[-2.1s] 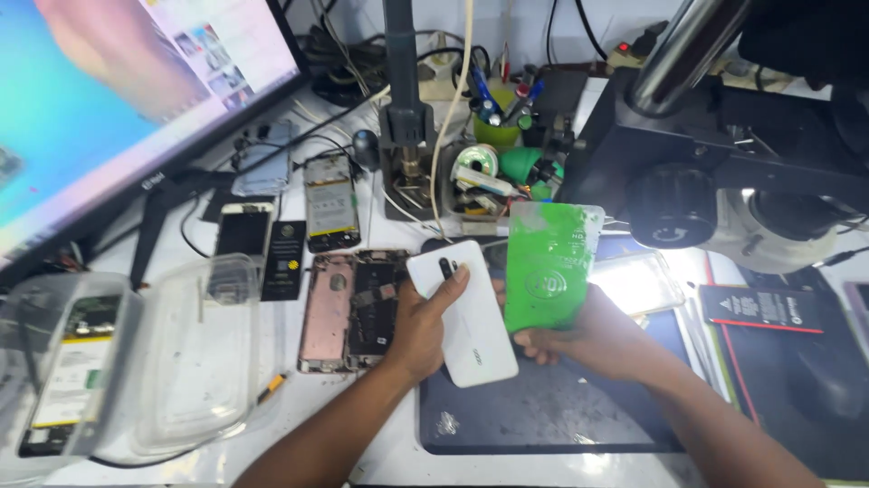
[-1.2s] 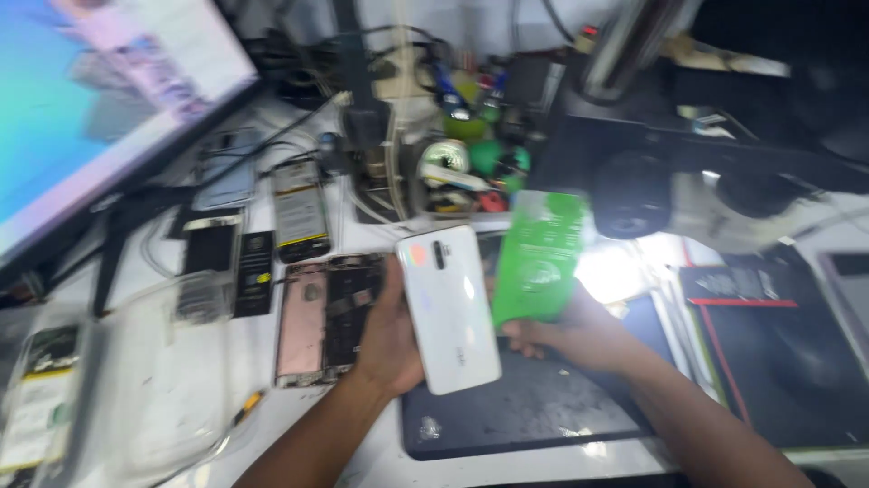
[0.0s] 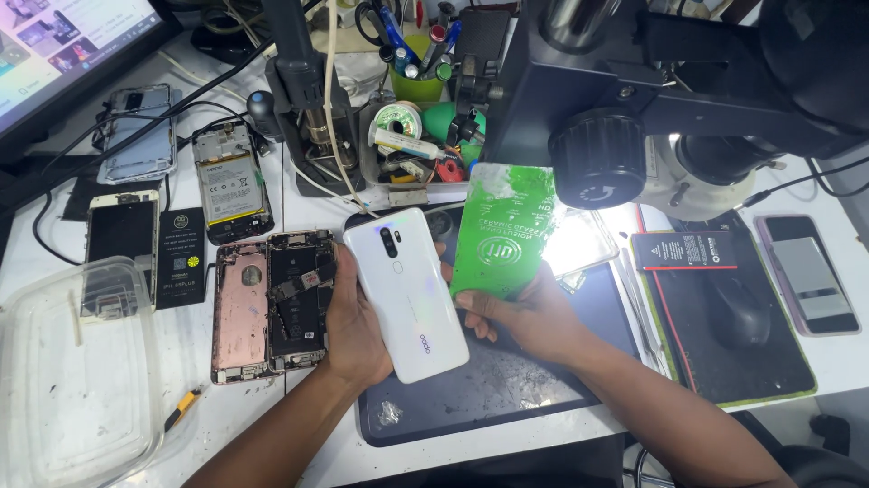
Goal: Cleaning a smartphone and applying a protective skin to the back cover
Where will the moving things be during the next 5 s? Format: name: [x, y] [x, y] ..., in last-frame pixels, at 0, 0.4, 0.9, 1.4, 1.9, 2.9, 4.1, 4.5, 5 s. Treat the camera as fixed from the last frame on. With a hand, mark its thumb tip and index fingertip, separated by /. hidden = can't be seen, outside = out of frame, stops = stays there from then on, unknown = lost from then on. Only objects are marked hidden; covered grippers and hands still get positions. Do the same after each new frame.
white Oppo smartphone: [407, 294] [408, 294] [407, 299] [390, 287] [403, 295] [395, 294] [389, 288] [400, 271] [387, 267]
green plastic film sheet: [504, 233] [506, 224] [495, 237] [490, 246] [507, 228] [473, 253] [484, 243] [498, 227] [492, 232]
left hand: [340, 246]/[423, 228] [342, 248]/[420, 229] [354, 249]/[421, 236] [352, 235]/[413, 230] [340, 245]/[423, 230] [337, 242]/[404, 223] [322, 244]/[404, 221] [334, 239]/[413, 221] [334, 237]/[403, 218]
right hand: [460, 298]/[462, 305] [460, 304]/[461, 306] [453, 320]/[454, 320] [455, 317]/[458, 318] [456, 307]/[460, 319] [449, 341]/[451, 339] [442, 315]/[451, 326] [450, 289]/[457, 309] [446, 312]/[446, 303]

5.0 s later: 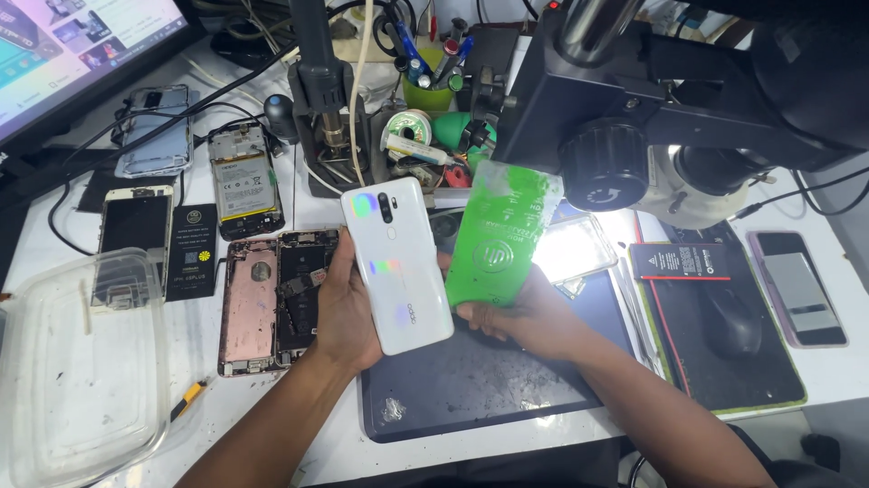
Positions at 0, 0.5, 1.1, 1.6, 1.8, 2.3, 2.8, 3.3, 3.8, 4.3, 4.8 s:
green plastic film sheet: [501, 235] [502, 240] [500, 242] [494, 250] [493, 252] [469, 293] [493, 243] [496, 240] [487, 253] [503, 241] [501, 245]
left hand: [349, 235]/[415, 219] [344, 236]/[423, 230] [349, 236]/[422, 228] [357, 237]/[419, 226] [355, 239]/[416, 227] [355, 227]/[416, 228] [352, 229]/[418, 227] [346, 235]/[424, 236] [353, 239]/[427, 239] [339, 222]/[412, 218] [342, 221]/[411, 221]
right hand: [455, 309]/[455, 302] [456, 316]/[456, 314] [449, 316]/[452, 320] [446, 334]/[449, 334] [448, 336]/[449, 337] [484, 365]/[476, 359] [465, 323]/[464, 315] [455, 319]/[448, 303] [452, 337]/[455, 329] [463, 323]/[468, 326] [461, 316]/[468, 325]

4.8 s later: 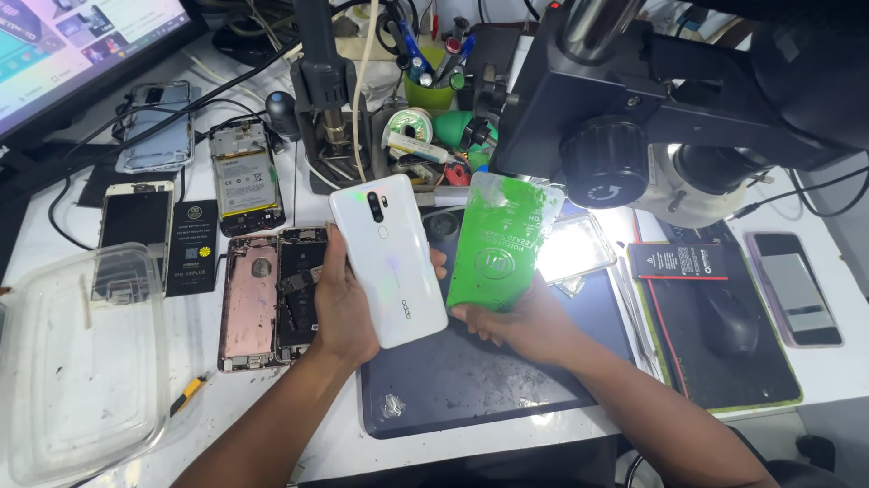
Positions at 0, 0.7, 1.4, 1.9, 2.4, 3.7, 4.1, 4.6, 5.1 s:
green plastic film sheet: [501, 244] [491, 245] [489, 246] [484, 251] [491, 244] [503, 244] stops
left hand: [344, 218]/[412, 219] [350, 228]/[419, 228] [344, 224]/[415, 226] [347, 218]/[413, 220] [349, 223]/[412, 222] [326, 222]/[402, 216] [332, 222]/[404, 217] [326, 233]/[410, 225] [337, 230]/[414, 227]
right hand: [462, 314]/[469, 323] [455, 328]/[462, 328] [455, 329]/[460, 323] [452, 330]/[455, 324] [453, 322]/[457, 318] [453, 306]/[453, 316] [454, 308]/[456, 319] [450, 305]/[454, 323] [453, 317]/[456, 333]

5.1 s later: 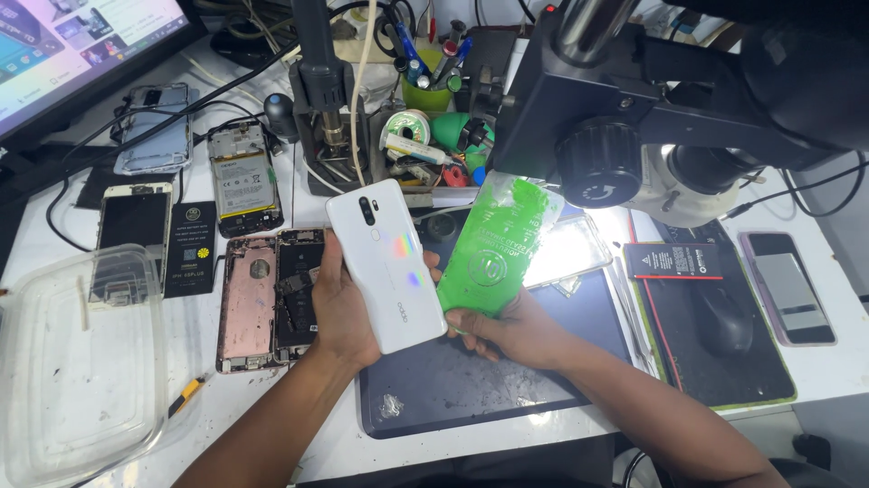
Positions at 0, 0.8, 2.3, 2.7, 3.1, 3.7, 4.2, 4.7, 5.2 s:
green plastic film sheet: [497, 245] [488, 258] [501, 239] [501, 238] [501, 238] [500, 239] [477, 253] [488, 247] [493, 239]
left hand: [335, 230]/[411, 227] [359, 229]/[428, 234] [421, 249]/[418, 235] [423, 250]/[416, 233] [424, 254]/[417, 239] [424, 253]/[415, 235] [427, 261]/[425, 234] [423, 255]/[418, 229] [421, 255]/[420, 238]
right hand: [450, 317]/[454, 333] [447, 336]/[446, 337] [450, 297]/[455, 299] [449, 297]/[456, 299] [451, 300]/[458, 304] [447, 299]/[456, 305] [456, 330]/[454, 315] [457, 320]/[457, 311] [461, 309]/[467, 306]

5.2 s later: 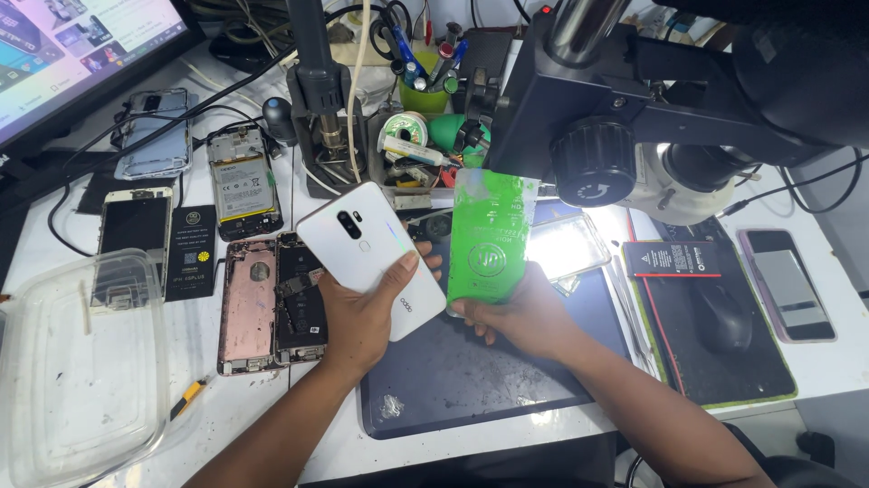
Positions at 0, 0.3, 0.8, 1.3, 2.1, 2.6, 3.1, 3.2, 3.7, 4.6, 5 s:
green plastic film sheet: [490, 240] [490, 240] [489, 240] [489, 243] [506, 234] stops
left hand: [418, 256]/[417, 239] [416, 256]/[422, 246] [419, 261]/[423, 247] [428, 274]/[429, 258] [414, 253]/[413, 238] [421, 256]/[419, 237] [415, 253]/[413, 232] [417, 255]/[415, 234] [415, 254]/[413, 232] [406, 249]/[405, 231] [404, 250]/[401, 231]
right hand: [459, 309]/[465, 307] [461, 307]/[467, 308] [462, 304]/[467, 309] [454, 299]/[459, 307] [455, 294]/[461, 297] [454, 302]/[459, 301] [450, 295]/[457, 297] [447, 295]/[453, 295] [453, 302]/[459, 309] [447, 288]/[453, 302] [442, 289]/[450, 307]

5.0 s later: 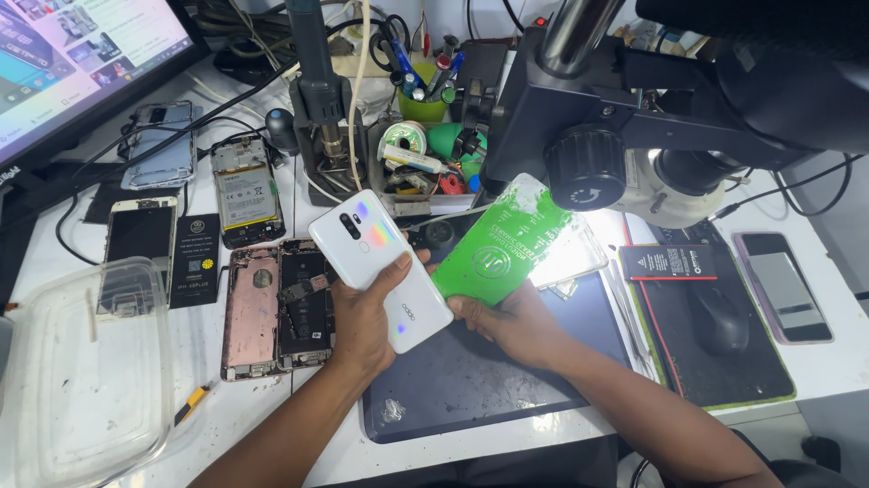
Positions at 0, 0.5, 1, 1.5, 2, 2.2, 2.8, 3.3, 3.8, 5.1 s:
green plastic film sheet: [501, 243] [504, 242] [502, 249] [505, 257] [501, 257] [499, 254] [500, 263] [503, 251] stops
left hand: [405, 254]/[401, 236] [410, 255]/[407, 239] [412, 255]/[411, 240] [415, 254]/[416, 247] [417, 254]/[417, 251] [418, 252]/[420, 251] [415, 254]/[418, 253] [417, 254]/[419, 253] [414, 253]/[417, 252] [404, 246]/[408, 243]
right hand: [442, 291]/[450, 309] [448, 298]/[455, 309] [442, 306]/[451, 308] [450, 316]/[451, 323] [450, 321]/[448, 321] [451, 312]/[452, 318] [457, 328]/[450, 324] [443, 306]/[446, 312] [448, 311]/[452, 322] [451, 307]/[462, 309]

